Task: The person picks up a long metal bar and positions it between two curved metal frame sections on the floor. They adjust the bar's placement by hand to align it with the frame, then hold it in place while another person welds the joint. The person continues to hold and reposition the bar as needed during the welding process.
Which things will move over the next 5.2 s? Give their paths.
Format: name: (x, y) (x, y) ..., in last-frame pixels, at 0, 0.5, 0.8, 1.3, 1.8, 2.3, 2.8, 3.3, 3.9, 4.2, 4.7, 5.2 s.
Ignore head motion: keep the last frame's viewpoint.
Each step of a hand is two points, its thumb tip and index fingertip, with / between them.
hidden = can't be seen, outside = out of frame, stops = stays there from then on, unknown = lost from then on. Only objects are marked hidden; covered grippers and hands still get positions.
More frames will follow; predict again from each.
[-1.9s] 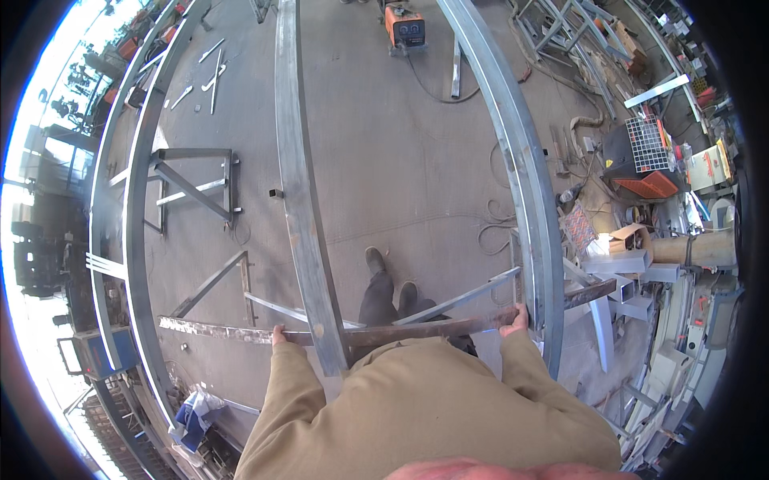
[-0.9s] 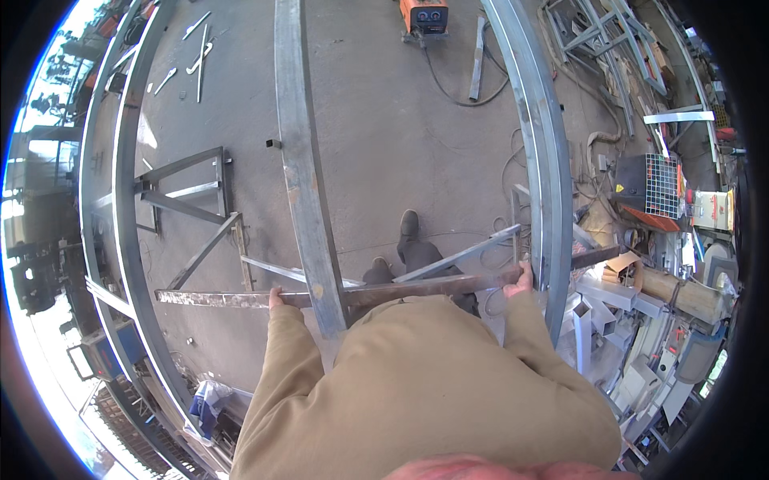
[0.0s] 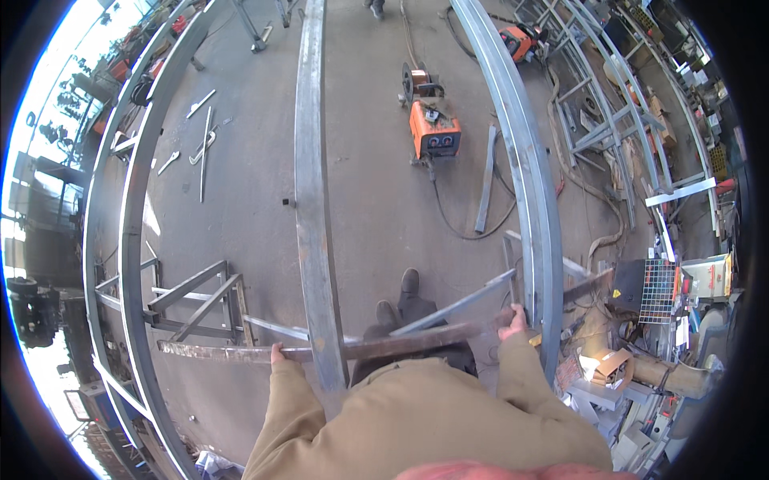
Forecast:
steel trestle with rusty top bar: (399, 343) (397, 280) (384, 250) (390, 213) (391, 204) (393, 202) (392, 206) (406, 201) (427, 191) (416, 184) (394, 169) (394, 169)
long galvanized steel beam: (309, 156) (317, 98) (311, 75) (323, 52) (330, 47) (332, 48) (331, 40) (338, 31) (341, 21) (341, 21) (329, 29) (327, 28)
long doubled galvanized steel beam: (523, 134) (521, 127) (505, 109) (502, 101) (501, 91) (501, 95) (499, 96) (495, 103) (477, 62) (477, 62) (473, 38) (473, 34)
left hand: (279, 340)/(285, 337) (272, 276)/(279, 277) (259, 246)/(265, 248) (264, 204)/(271, 208) (270, 193)/(277, 197) (271, 184)/(277, 192) (269, 186)/(279, 189) (274, 158)/(258, 166) (401, 181)/(385, 168) (361, 146)/(332, 127) (336, 153)/(306, 136) (340, 148)/(313, 134)
right hand: (512, 300)/(510, 306) (507, 245)/(506, 249) (495, 219)/(494, 224) (493, 190)/(493, 195) (499, 187)/(497, 192) (498, 184)/(495, 189) (496, 187)/(493, 191) (489, 174)/(488, 180) (482, 176)/(472, 186) (487, 179)/(476, 186) (496, 145)/(516, 134) (512, 131)/(533, 135)

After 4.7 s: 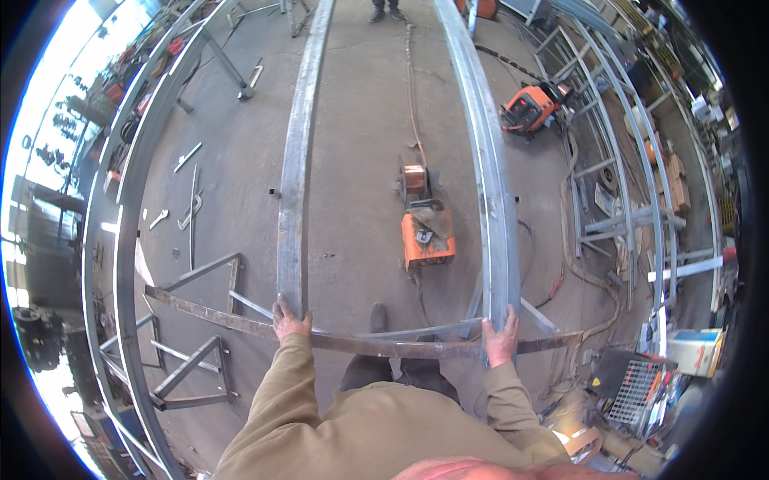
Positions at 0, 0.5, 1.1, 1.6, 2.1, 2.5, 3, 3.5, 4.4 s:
long galvanized steel beam: (296, 150) (294, 152) (294, 151) (298, 154) (298, 151) (297, 156) (296, 175) (296, 174) (295, 163)
long doubled galvanized steel beam: (488, 150) (489, 138) (491, 148) (492, 165) (493, 164) (494, 171) (504, 206) (501, 188) (503, 164)
right hand: (482, 325)/(509, 308) (506, 303)/(530, 302) (504, 302)/(526, 303) (503, 300)/(523, 303) (503, 299)/(522, 302) (503, 298)/(525, 300) stops

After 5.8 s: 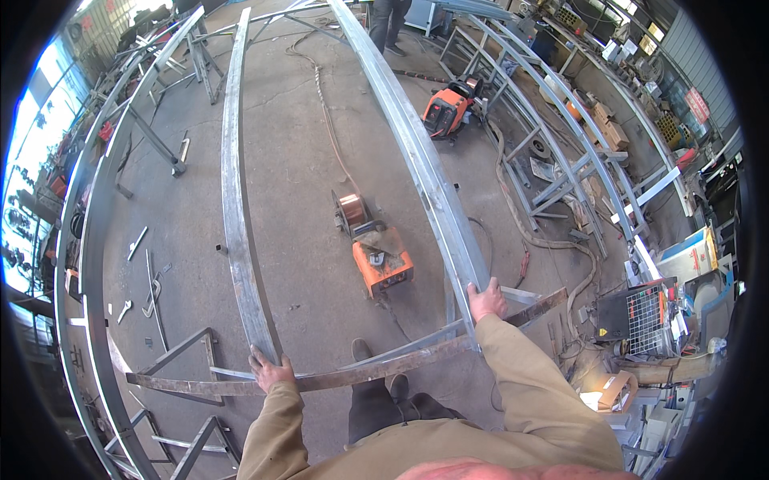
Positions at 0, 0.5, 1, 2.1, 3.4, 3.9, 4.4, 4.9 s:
steel trestle with rusty top bar: (367, 372) (367, 372) (367, 372) (383, 374) stops
long galvanized steel beam: (233, 198) (234, 201) (235, 205) (247, 239) stops
long doubled galvanized steel beam: (429, 168) (427, 166) (429, 171) (455, 217) stops
right hand: (472, 286)/(492, 284) (472, 286)/(492, 284) (473, 285)/(495, 279) (460, 338)/(456, 342) stops

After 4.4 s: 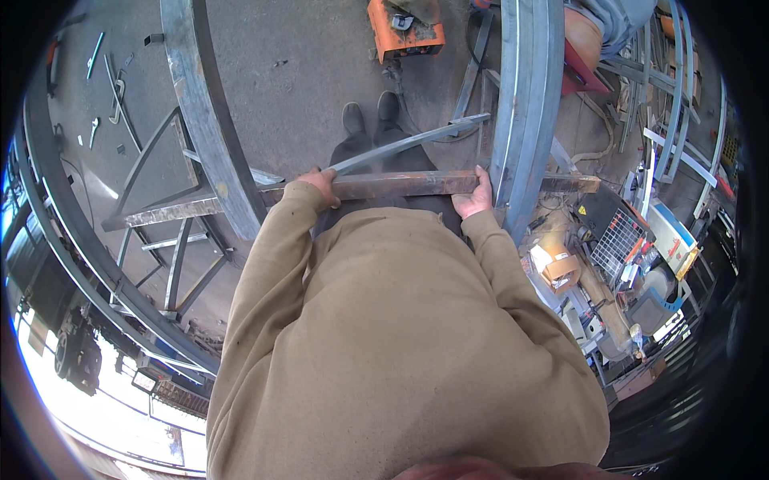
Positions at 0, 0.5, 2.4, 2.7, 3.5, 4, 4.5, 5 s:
steel trestle with rusty top bar: (375, 185) (375, 185) (345, 179) stops
long galvanized steel beam: (185, 26) (185, 26) (182, 1) (180, 4) outside outside outside outside
long doubled galvanized steel beam: (532, 26) (532, 26) (522, 56) (519, 71) outside outside outside (503, 34)
left hand: (335, 204)/(330, 177) (335, 204)/(330, 177) (295, 195)/(269, 168) (283, 223)/(236, 217) (245, 190)/(257, 181) (241, 196)/(249, 186) (230, 202)/(238, 192) (229, 200)/(238, 191)
right hand: (479, 167)/(470, 167) (478, 167)/(469, 166) (504, 213)/(527, 209) (488, 232)/(513, 224) (483, 229)/(512, 222) (479, 231)/(508, 223) (468, 232)/(498, 225) (468, 234)/(496, 226)

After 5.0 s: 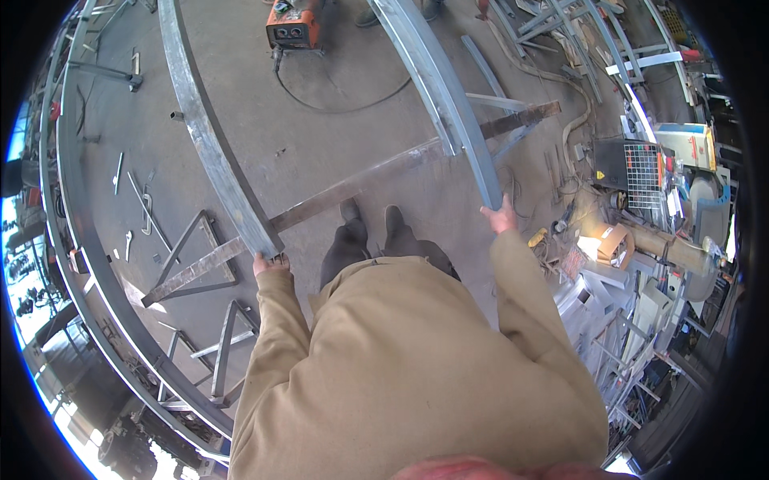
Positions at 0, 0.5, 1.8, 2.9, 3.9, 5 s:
long galvanized steel beam: (185, 74) (183, 73) (177, 68) (190, 92) (191, 92) (187, 85)
long doubled galvanized steel beam: (408, 34) (407, 29) outside (426, 63) (428, 75) (384, 12)
left hand: (256, 250)/(265, 246) (254, 252)/(265, 248) (266, 207)/(227, 215) (255, 207)/(219, 218) (266, 228)/(222, 229) (273, 231)/(229, 232)
right hand: (482, 209)/(507, 193) (480, 208)/(504, 191) (472, 172)/(498, 149) (458, 138)/(482, 130) (474, 187)/(486, 168) (472, 212)/(484, 190)

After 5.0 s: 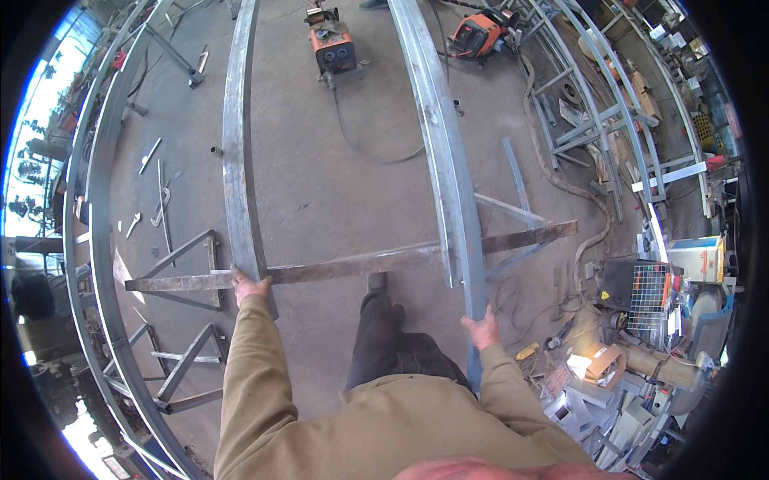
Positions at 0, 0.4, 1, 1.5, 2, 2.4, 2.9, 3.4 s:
long galvanized steel beam: (237, 110) (234, 108) (234, 114) (233, 139) (233, 159) (234, 176) (227, 143) (224, 128)
long doubled galvanized steel beam: (434, 102) (434, 96) (434, 106) (442, 149) (456, 203) (458, 187) (443, 151) (438, 122)
left hand: (270, 281)/(229, 264) (271, 280)/(230, 263) (272, 287)/(231, 271) (270, 302)/(229, 284) (268, 302)/(227, 287) (270, 300)/(228, 285) (259, 304)/(220, 287) (258, 305)/(217, 287)
right hand: (465, 320)/(483, 300) (465, 318)/(484, 297) (463, 334)/(481, 313) (462, 332)/(487, 315) (465, 330)/(483, 312) (466, 329)/(488, 314) (464, 332)/(489, 315) (461, 331)/(479, 314)

